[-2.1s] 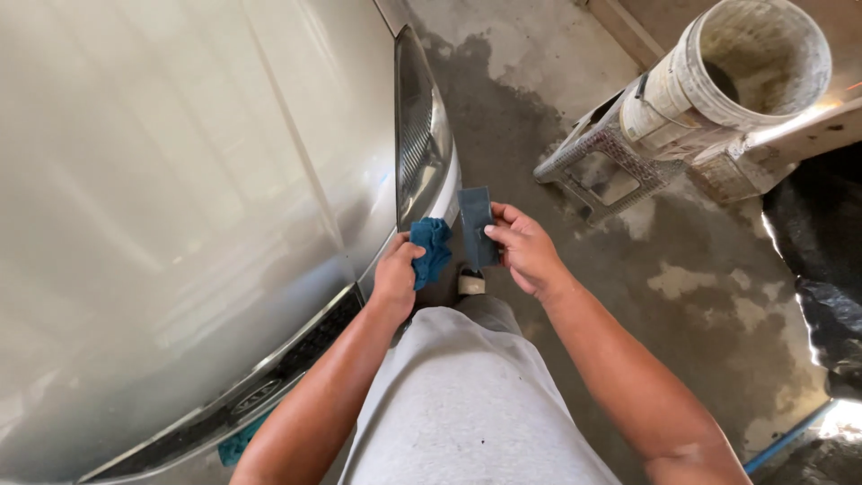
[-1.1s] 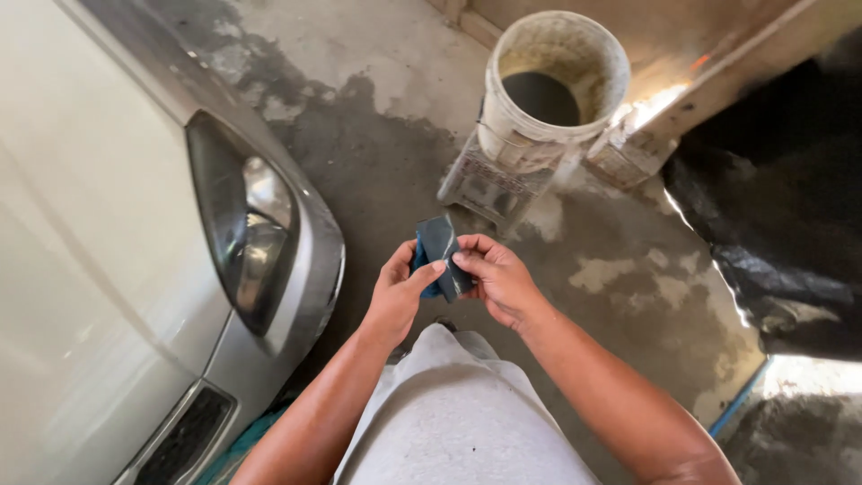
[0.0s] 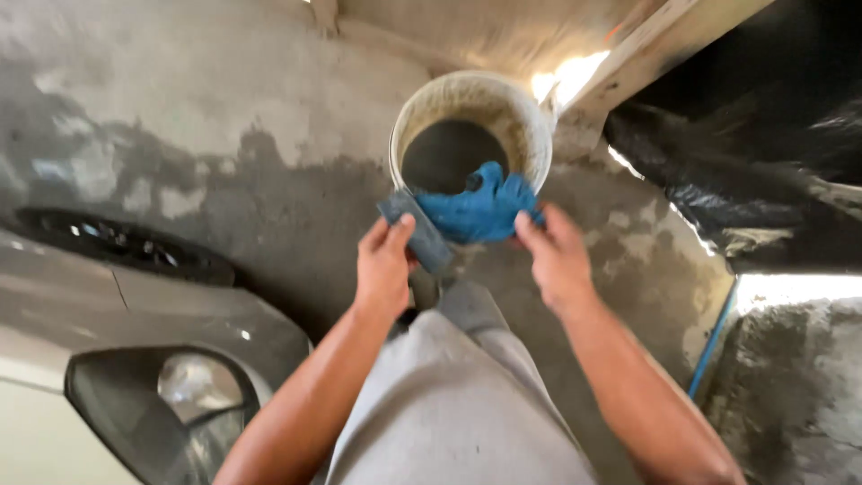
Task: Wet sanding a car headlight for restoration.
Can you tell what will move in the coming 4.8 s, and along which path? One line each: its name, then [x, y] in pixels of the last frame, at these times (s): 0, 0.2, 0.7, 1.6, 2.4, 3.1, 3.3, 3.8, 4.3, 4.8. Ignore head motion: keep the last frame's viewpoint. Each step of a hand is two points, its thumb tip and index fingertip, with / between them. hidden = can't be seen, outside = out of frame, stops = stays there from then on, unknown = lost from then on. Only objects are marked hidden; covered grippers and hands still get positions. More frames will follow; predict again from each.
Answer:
small blue cloth: [481, 209] [509, 159] [453, 157] [437, 189] [468, 149] [479, 158] [469, 160] [480, 135] [489, 128] [476, 159]
dark gray folded sandpaper: [416, 232] [401, 220] [441, 216] [427, 226] [436, 216] [449, 194] [438, 206] [461, 183] [451, 180] [451, 161]
left hand: [408, 216]/[415, 210] [392, 206]/[402, 199] [433, 203]/[443, 200] [426, 221]/[428, 214] [437, 210]/[436, 206] [453, 188]/[451, 185] [438, 201]/[436, 197] [462, 180]/[462, 174] [452, 176]/[454, 172] [453, 165]/[450, 165]
right hand: [522, 216]/[516, 205] [535, 160]/[525, 148] [507, 186]/[504, 169] [450, 208]/[444, 188] [494, 168]/[486, 158] [467, 134]/[473, 136] [464, 149]/[470, 146] [485, 125]/[480, 104] [503, 149]/[485, 110] [482, 177]/[476, 170]

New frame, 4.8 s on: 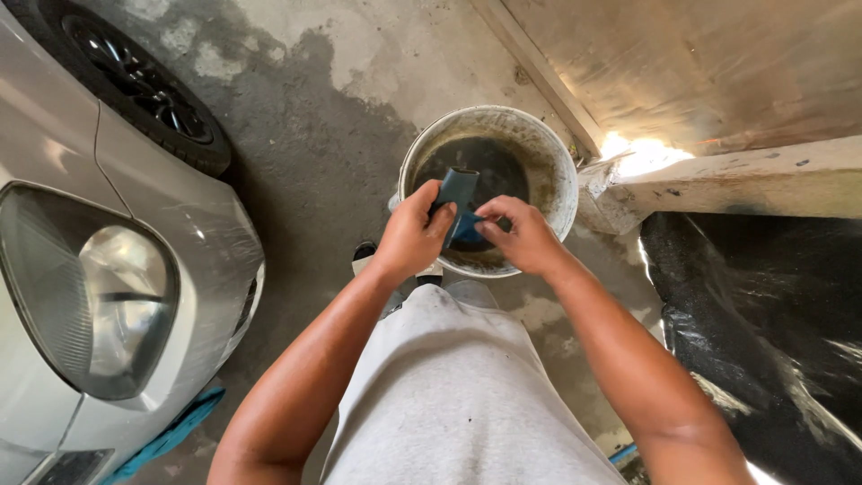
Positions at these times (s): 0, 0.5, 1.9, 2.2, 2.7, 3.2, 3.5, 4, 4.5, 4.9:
small blue cloth: [469, 226] [491, 204] [512, 193] [517, 192] [523, 180] [387, 202] [233, 232] [97, 256] [21, 268] [83, 342]
dark gray folded sandpaper: [454, 202] [425, 208] [490, 201] [503, 238] [503, 220] [374, 227] [232, 251] [113, 288] [87, 357] [147, 363]
left hand: [452, 208]/[451, 204] [429, 212]/[429, 205] [494, 202]/[500, 193] [503, 216]/[516, 210] [505, 208]/[511, 211] [370, 219]/[380, 214] [224, 247]/[230, 234] [102, 286]/[107, 275] [77, 359]/[74, 351] [144, 366]/[139, 372]
right hand: [480, 228]/[479, 217] [497, 220]/[486, 216] [530, 161]/[524, 162] [502, 170]/[514, 183] [503, 165]/[516, 172] [380, 216]/[382, 174] [228, 250]/[217, 211] [82, 256]/[71, 239] [83, 284]/[33, 284] [108, 308]/[112, 328]

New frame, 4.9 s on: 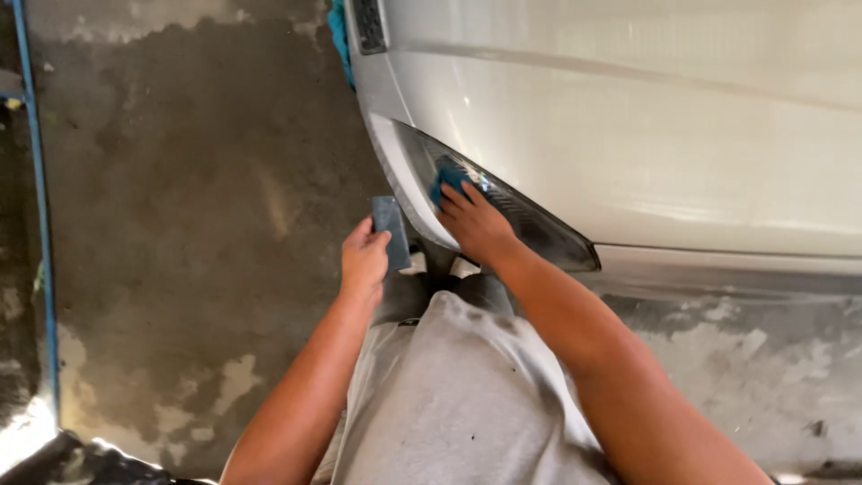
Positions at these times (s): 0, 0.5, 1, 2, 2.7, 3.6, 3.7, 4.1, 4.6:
small blue cloth: [448, 181] [504, 206] [461, 225] [491, 108] stops
dark gray folded sandpaper: [391, 232] [399, 241] [408, 266] [439, 161] [486, 191] [432, 145] [444, 157] [425, 161] [479, 204]
left hand: [389, 231]/[389, 213] [394, 239]/[389, 221] [405, 270]/[394, 248] [471, 179]/[450, 162] [498, 194]/[467, 178] [456, 155]/[429, 145] [469, 170]/[440, 158] [451, 175]/[428, 167] [505, 214]/[473, 198]
right hand: [458, 229]/[444, 208] [500, 248]/[489, 216] [488, 244]/[473, 235] [496, 147]/[480, 122] stops

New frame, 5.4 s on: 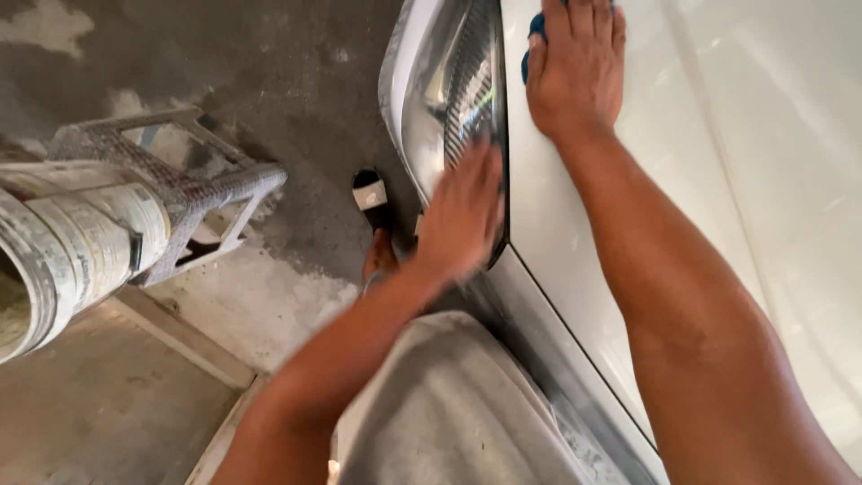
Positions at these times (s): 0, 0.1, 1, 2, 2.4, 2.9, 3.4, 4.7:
small blue cloth: [535, 38] [534, 36] [535, 33] outside outside [572, 1] [579, 3] [574, 8]
dark gray folded sandpaper: [490, 207] [494, 222] [426, 107] [439, 52] [451, 80] [472, 101] [484, 87] hidden
left hand: [498, 206]/[493, 156] [495, 264]/[495, 220] [438, 140]/[417, 111] [457, 76]/[439, 50] [473, 127]/[456, 81] [481, 141]/[472, 91] [488, 133]/[484, 80] [496, 93]/[490, 40]
right hand: [533, 44]/outside [537, 44]/outside [534, 42]/outside [532, 48]/[546, 5] [532, 51]/[547, 9] [535, 49]/[551, 10] [536, 54]/[551, 16] [535, 58]/[550, 20]

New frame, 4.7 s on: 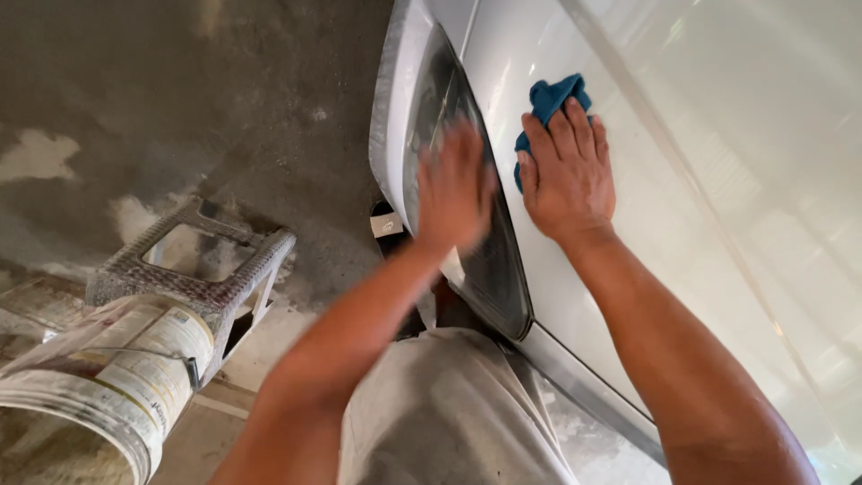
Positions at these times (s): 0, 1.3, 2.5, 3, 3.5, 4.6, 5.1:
small blue cloth: [551, 104] [552, 103] [556, 92] [423, 251] [487, 273] [592, 156] [594, 145]
dark gray folded sandpaper: hidden [417, 174] [466, 277] [466, 283] [467, 289] hidden hidden
left hand: [490, 178]/[473, 132] [427, 201]/[410, 175] [477, 289]/[445, 261] [487, 303]/[462, 277] [486, 303]/[458, 276] [510, 276]/[494, 237] [506, 258]/[491, 220]
right hand: [523, 154]/[529, 114] [524, 151]/[528, 111] [523, 148]/[529, 108] [438, 278]/[440, 272] [508, 304]/[485, 281] [583, 178]/[578, 151] [570, 182]/[575, 151]

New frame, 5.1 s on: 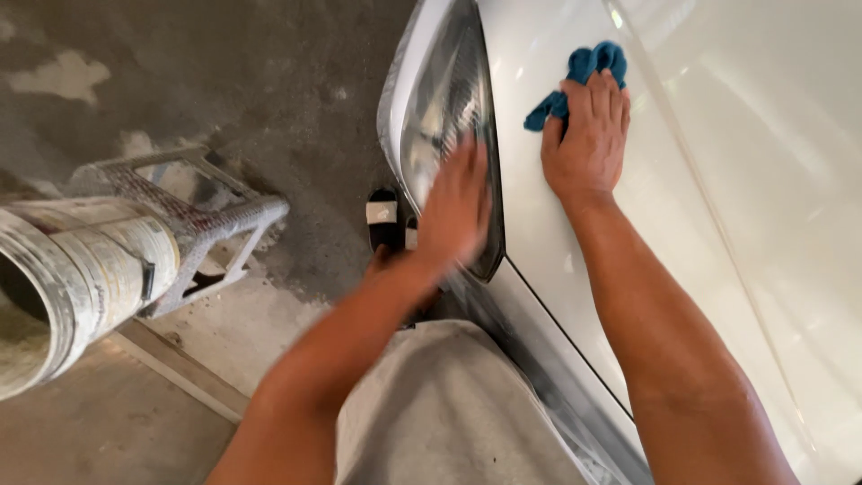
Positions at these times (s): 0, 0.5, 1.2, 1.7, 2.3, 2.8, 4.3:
small blue cloth: [582, 78] [584, 79] [562, 47] [533, 19] stops
left hand: [487, 193]/[477, 147] [489, 169]/[479, 120] [482, 208]/[477, 159] [471, 77]/[461, 36] [475, 65]/[464, 26] [454, 59]/[445, 35] [450, 78]/[428, 72]
right hand: [557, 117]/[564, 84] [557, 120]/[582, 60] [540, 96]/[552, 38] [511, 70]/[513, 21] stops

